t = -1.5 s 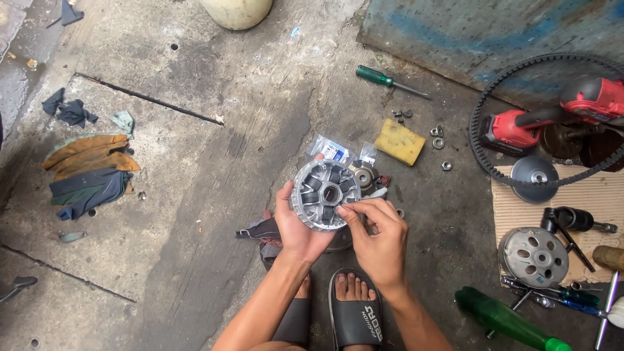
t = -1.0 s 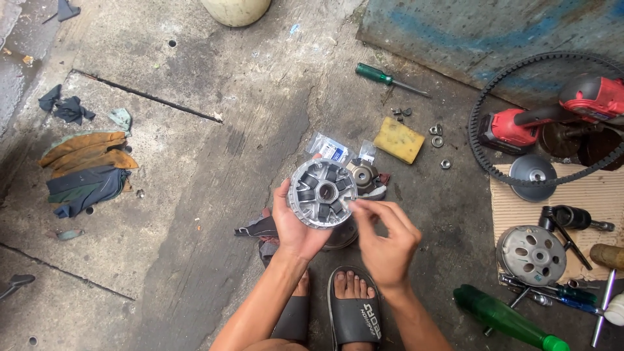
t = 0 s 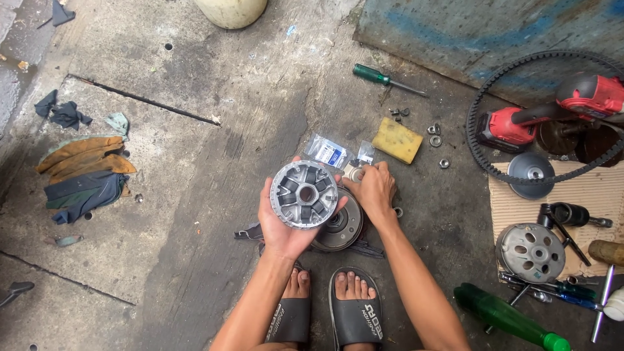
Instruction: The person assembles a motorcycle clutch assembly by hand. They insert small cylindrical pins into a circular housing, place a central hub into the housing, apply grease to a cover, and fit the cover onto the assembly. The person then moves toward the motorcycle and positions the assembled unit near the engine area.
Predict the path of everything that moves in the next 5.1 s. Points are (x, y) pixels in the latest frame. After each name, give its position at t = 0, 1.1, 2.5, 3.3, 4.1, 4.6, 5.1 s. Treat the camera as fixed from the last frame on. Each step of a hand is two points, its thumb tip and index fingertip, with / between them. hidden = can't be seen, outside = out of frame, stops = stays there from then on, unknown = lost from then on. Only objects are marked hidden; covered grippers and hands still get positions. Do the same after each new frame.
silver round pulley housing: (304, 194) (321, 199) (334, 203) (334, 203) (333, 202) (337, 203) (339, 206)
metal ramp plate with central hole: (356, 174) (351, 226) (344, 214) (343, 213) (342, 213) (344, 210) (346, 215)
left hand: (266, 174)/(299, 154) (289, 175)/(326, 160) (302, 184)/(333, 177) (303, 180)/(334, 173) (304, 182)/(332, 175) (344, 201)/(335, 184) (345, 198)/(338, 186)
right hand: (344, 182)/(361, 182) (327, 222)/(355, 201) (328, 228)/(341, 201) (327, 229)/(342, 210) (325, 223)/(340, 205) (353, 214)/(364, 181) (355, 212)/(366, 183)

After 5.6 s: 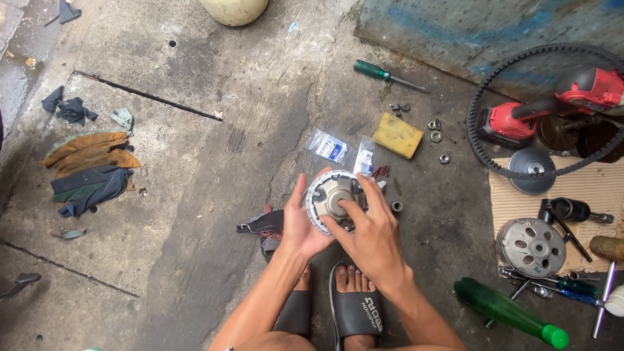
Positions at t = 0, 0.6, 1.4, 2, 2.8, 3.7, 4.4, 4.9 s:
silver round pulley housing: (336, 201) (338, 201) (319, 205) (318, 202) (302, 203) (336, 150) stops
metal ramp plate with central hole: (337, 200) (337, 200) (317, 202) (317, 202) (303, 203) (336, 150) stops
left hand: (300, 174)/(328, 168) (308, 178)/(327, 169) (326, 202)/(322, 186) (324, 194)/(306, 176) (308, 195)/(302, 175) (321, 142)/(314, 139) (352, 180)/(355, 172) (336, 179)/(339, 172)
right hand: (322, 215)/(340, 204) (325, 212)/(341, 204) (319, 220)/(323, 206) (398, 218)/(407, 201) (364, 228)/(360, 209) (351, 152)/(360, 149) (381, 197)/(393, 186) (393, 207)/(404, 190)

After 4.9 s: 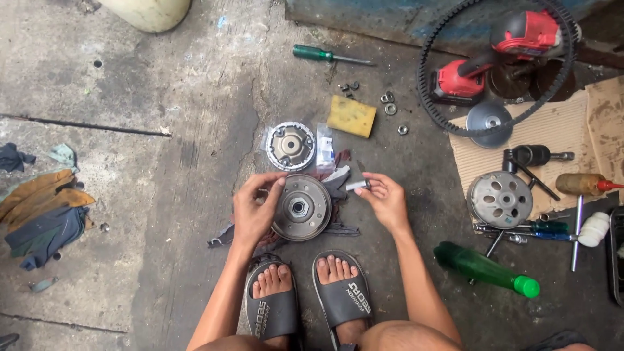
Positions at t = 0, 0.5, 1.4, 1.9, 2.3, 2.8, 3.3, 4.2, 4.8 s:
steel cylindrical sleeve: (357, 185) (332, 185) (334, 179) (333, 183) (334, 184) (344, 192) (332, 204) (312, 199) (318, 203)
left hand: (283, 182)/(284, 174) (286, 184)/(288, 175) (265, 186)/(267, 178) (262, 185)/(264, 177) (268, 187)/(270, 179) (331, 224)/(330, 182) (347, 228)/(341, 180) (296, 188)/(309, 176) (302, 200)/(308, 181)
right hand: (356, 194)/(364, 174) (332, 193)/(331, 180) (329, 187)/(332, 172) (327, 190)/(327, 178) (325, 189)/(328, 179) (349, 180)/(337, 189) (338, 203)/(334, 207) (341, 196)/(332, 188) (332, 203)/(329, 195)

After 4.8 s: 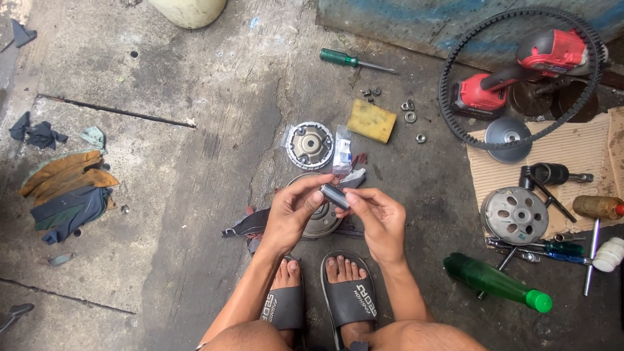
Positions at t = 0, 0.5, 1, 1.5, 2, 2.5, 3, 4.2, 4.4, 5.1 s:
steel cylindrical sleeve: (335, 196) (337, 192) (335, 183) (336, 181) (355, 172) (382, 183) (381, 178) (411, 168) (407, 168) (405, 169)
left hand: (321, 191)/(327, 174) (336, 202)/(330, 171) (329, 187)/(324, 165) (330, 183)/(331, 157) (351, 184)/(355, 149) (387, 199)/(384, 169) (388, 193)/(383, 165) (412, 185)/(415, 151) (410, 185)/(414, 150) (409, 187)/(407, 151)
right hand: (349, 197)/(346, 190) (344, 201)/(346, 192) (381, 185)/(347, 199) (373, 192)/(346, 199) (403, 190)/(371, 194) (383, 209)/(390, 176) (365, 220)/(393, 172) (403, 216)/(427, 172) (401, 217)/(424, 172) (399, 227)/(420, 170)

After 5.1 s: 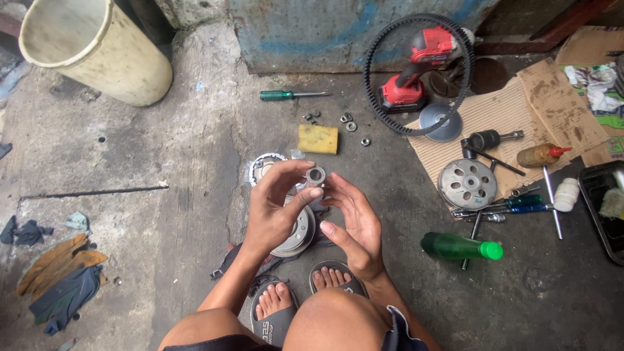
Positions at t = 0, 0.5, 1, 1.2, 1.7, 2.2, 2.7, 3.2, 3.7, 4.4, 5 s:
steel cylindrical sleeve: (315, 177) (274, 188) (243, 203) (224, 203) (220, 208) (254, 209) (224, 217) (210, 222) (253, 206) (245, 205) (415, 259)
left hand: (323, 192)/(313, 162) (283, 203)/(269, 174) (252, 213)/(234, 194) (237, 213)/(216, 193) (233, 218)/(213, 201) (267, 219)/(245, 202) (225, 225)/(221, 205) (221, 231)/(211, 211) (260, 222)/(254, 194) (234, 211)/(241, 186) (409, 269)/(426, 247)
right hand: (323, 228)/(333, 176) (299, 232)/(299, 186) (245, 217)/(246, 190) (229, 210)/(227, 194) (223, 217)/(225, 197) (253, 213)/(254, 202) (227, 225)/(222, 206) (216, 233)/(216, 217) (261, 216)/(264, 203) (258, 215)/(258, 200) (448, 289)/(431, 273)

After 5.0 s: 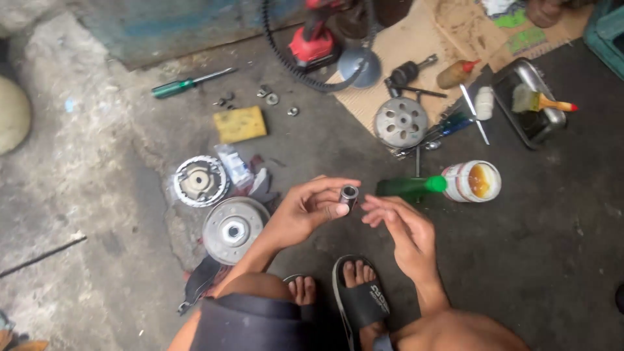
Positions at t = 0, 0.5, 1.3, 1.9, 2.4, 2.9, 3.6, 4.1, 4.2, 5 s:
silver round pulley housing: (201, 181) (201, 181) (201, 181) (201, 181) (201, 181) (178, 180) (177, 180) (171, 202) (186, 207) (214, 223)
metal ramp plate with central hole: (199, 180) (199, 180) (199, 180) (199, 180) (199, 180) (176, 180) (177, 179) hidden hidden hidden
steel cylindrical sleeve: (348, 197) (350, 177) (254, 197) (231, 208) (232, 182) (233, 182) (234, 184) (225, 184) stops
white tub of amber grease: (472, 181) (458, 167) (457, 94) (282, 165) (273, 166) stops
left hand: (346, 209)/(354, 180) (349, 188)/(356, 163) (252, 204)/(248, 178) (223, 211)/(217, 193) (237, 188)/(221, 175) (179, 184)/(157, 172) (200, 185)/(159, 164) (103, 211)/(149, 192) (109, 216)/(161, 192) (153, 229)/(190, 206)
right hand: (387, 209)/(369, 201) (435, 181)/(496, 186) (437, 124)/(537, 72) (277, 189)/(300, 139) (237, 207)/(230, 194) (229, 192)/(227, 179) (237, 193)/(229, 180) (232, 193)/(221, 172) (220, 191)/(221, 188) (293, 180)/(290, 179)

